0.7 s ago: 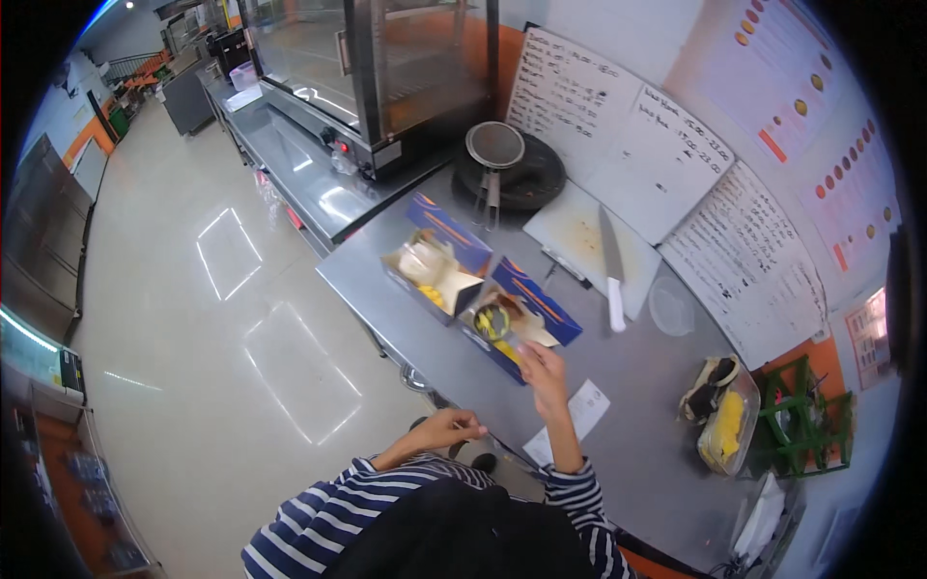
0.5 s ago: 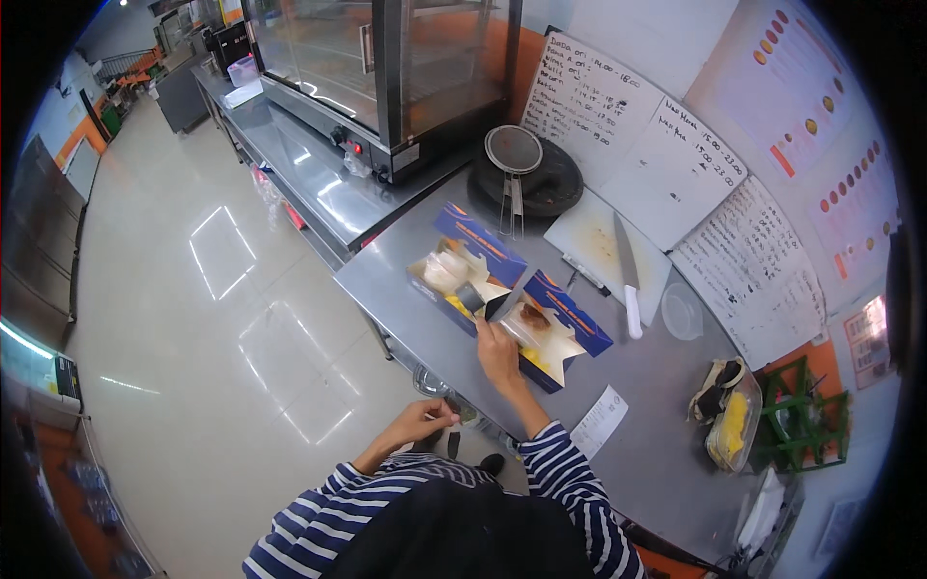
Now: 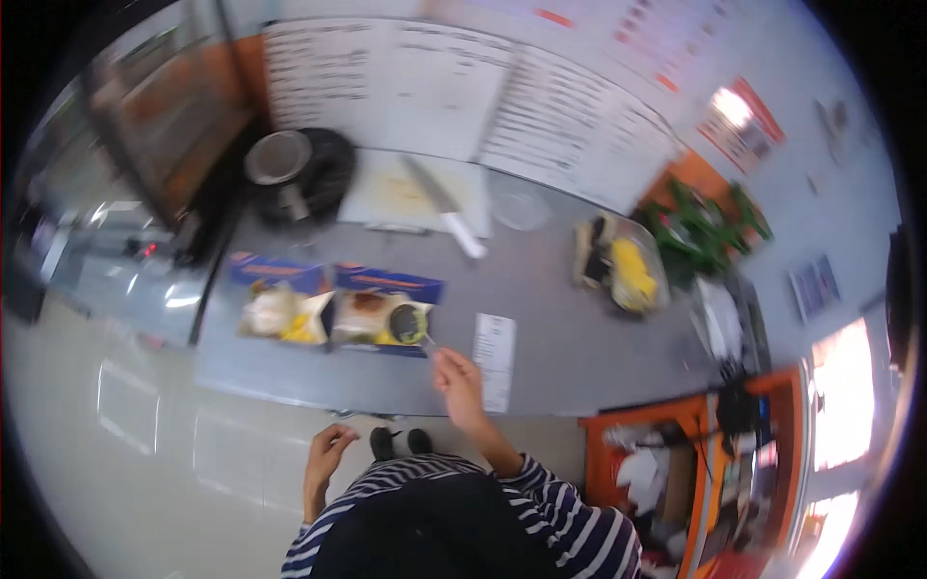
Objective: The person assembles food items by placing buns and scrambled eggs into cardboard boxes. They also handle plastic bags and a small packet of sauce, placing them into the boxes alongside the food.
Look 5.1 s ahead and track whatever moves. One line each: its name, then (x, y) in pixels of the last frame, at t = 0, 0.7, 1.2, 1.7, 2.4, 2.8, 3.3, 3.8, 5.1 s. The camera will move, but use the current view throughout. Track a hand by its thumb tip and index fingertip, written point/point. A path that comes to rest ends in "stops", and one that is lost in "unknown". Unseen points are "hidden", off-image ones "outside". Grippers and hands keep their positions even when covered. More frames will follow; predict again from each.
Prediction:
clear plastic glove: (133, 261) (133, 261) (133, 261) (159, 259) (48, 318) (40, 290) (33, 292) (35, 301) hidden
left hand: (354, 434)/(356, 436) (359, 452)/(359, 456) (193, 412)/(216, 405) (90, 385)/(106, 376) (74, 310)/(81, 293) (57, 300)/(61, 295) (54, 281)/(56, 279) (48, 292)/(49, 288) unknown
right hand: (438, 357)/(431, 356) (638, 280)/(641, 272) (238, 404)/(224, 386) (185, 258)/(200, 256) (88, 317)/(88, 300) (80, 287)/(82, 275) (62, 295)/(65, 278) (55, 293)/(61, 275) (46, 430)/(46, 430)

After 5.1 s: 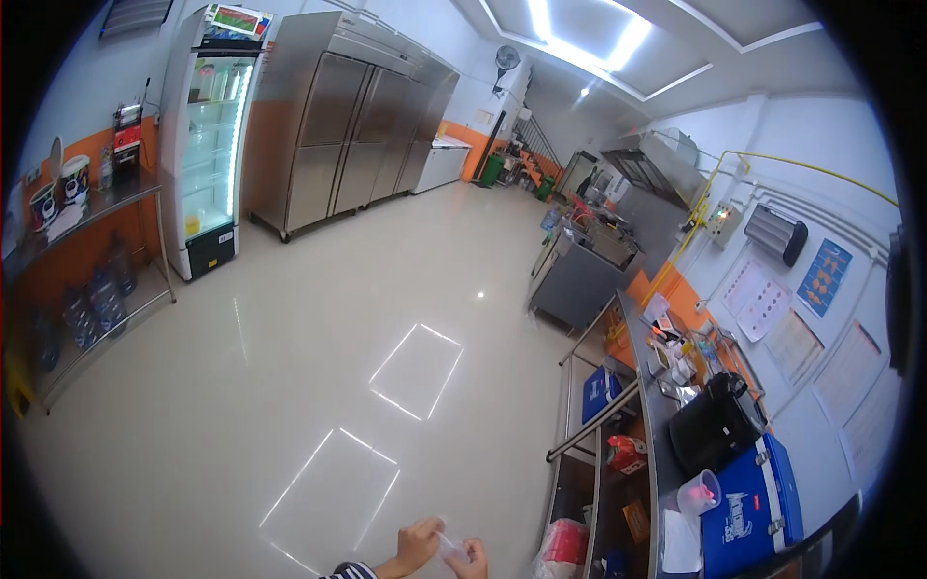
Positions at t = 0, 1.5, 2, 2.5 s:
clear plastic glove: (450, 547) outside outside hidden
left hand: (440, 535)/(445, 529) outside outside outside
right hand: (457, 552)/(457, 546) outside outside unknown

